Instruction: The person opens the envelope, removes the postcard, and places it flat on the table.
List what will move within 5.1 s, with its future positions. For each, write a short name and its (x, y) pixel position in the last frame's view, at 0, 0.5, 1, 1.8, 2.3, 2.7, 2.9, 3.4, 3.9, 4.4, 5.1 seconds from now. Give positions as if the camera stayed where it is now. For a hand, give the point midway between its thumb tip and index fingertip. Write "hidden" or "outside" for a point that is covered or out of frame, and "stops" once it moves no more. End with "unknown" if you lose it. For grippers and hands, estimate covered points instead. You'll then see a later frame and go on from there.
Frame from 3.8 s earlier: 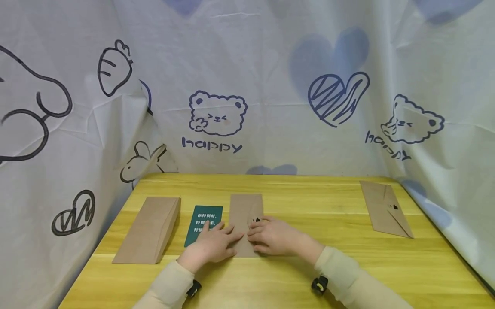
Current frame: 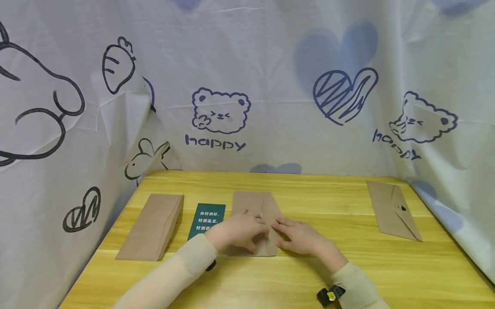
white postcard with red stripe: hidden hidden hidden hidden hidden (263, 210) (266, 220) (270, 221) stops
right hand: (273, 229) (272, 228) (271, 230) (264, 225) (264, 226) (263, 226) (266, 226) (275, 225) (270, 219) (268, 219) (274, 210)

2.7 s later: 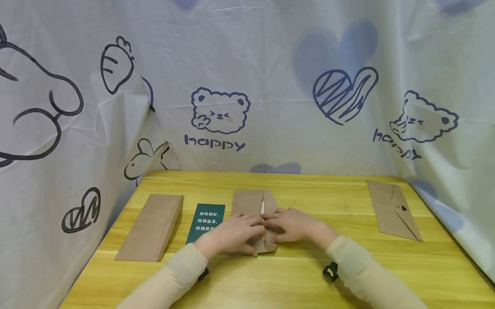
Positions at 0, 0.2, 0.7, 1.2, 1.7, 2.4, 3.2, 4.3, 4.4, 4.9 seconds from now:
white postcard with red stripe: (263, 210) (265, 220) (270, 221) (271, 220) (271, 221) (273, 219) (273, 219) (284, 213) (286, 213) (294, 214)
right hand: (263, 227) (266, 226) (275, 225) (270, 219) (268, 220) (274, 210) (271, 211) (285, 204) (287, 204) (295, 206)

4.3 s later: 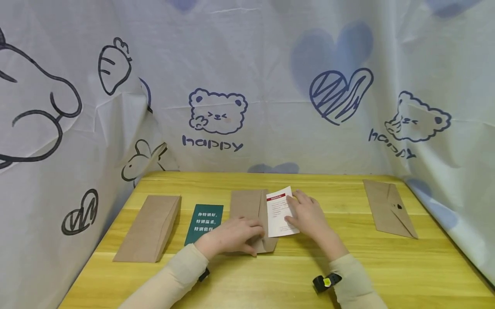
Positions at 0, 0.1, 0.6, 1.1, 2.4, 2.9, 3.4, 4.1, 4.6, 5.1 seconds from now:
white postcard with red stripe: (282, 212) (284, 212) (292, 213) (298, 216) (297, 224) stops
left hand: (258, 242) (258, 242) (258, 242) (258, 242) (258, 243) (259, 243) (261, 240) (288, 214) (326, 208) (349, 213)
right hand: (283, 204) (285, 204) (293, 206) (300, 209) (301, 217) (301, 217) (303, 214) (342, 194) (388, 193) (396, 212)

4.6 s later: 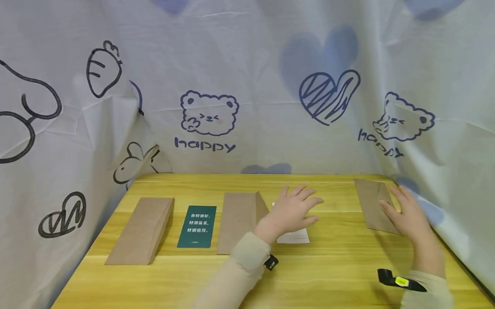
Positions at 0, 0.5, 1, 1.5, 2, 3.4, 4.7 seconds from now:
brown paper envelope: (377, 206) (377, 206) (377, 205) (370, 207) (359, 213) (335, 225) (331, 224)
left hand: (316, 207) (339, 211) unknown
right hand: (376, 191) (385, 210) (378, 220) (370, 223) (363, 233) (341, 247) (332, 224)

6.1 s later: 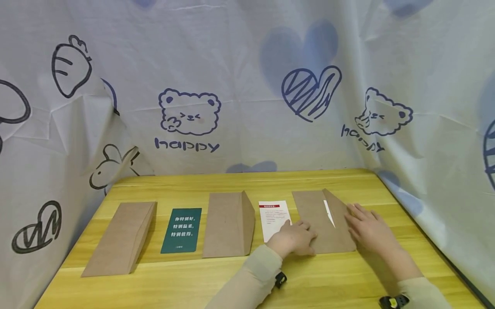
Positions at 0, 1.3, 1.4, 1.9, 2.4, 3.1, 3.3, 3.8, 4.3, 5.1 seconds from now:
left hand: (312, 239) (308, 239) (308, 238) (326, 234) (332, 235) (331, 235) (333, 234) stops

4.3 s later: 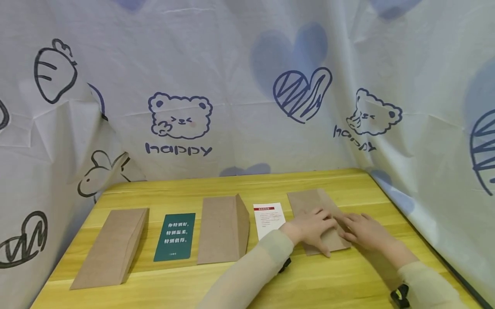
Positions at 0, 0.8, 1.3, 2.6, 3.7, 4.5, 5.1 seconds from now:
white postcard with black writing: (323, 209) (323, 209) (326, 206) (335, 216) stops
right hand: (331, 220) (327, 219) (326, 218) (331, 217) (330, 211) (325, 212) (330, 211)

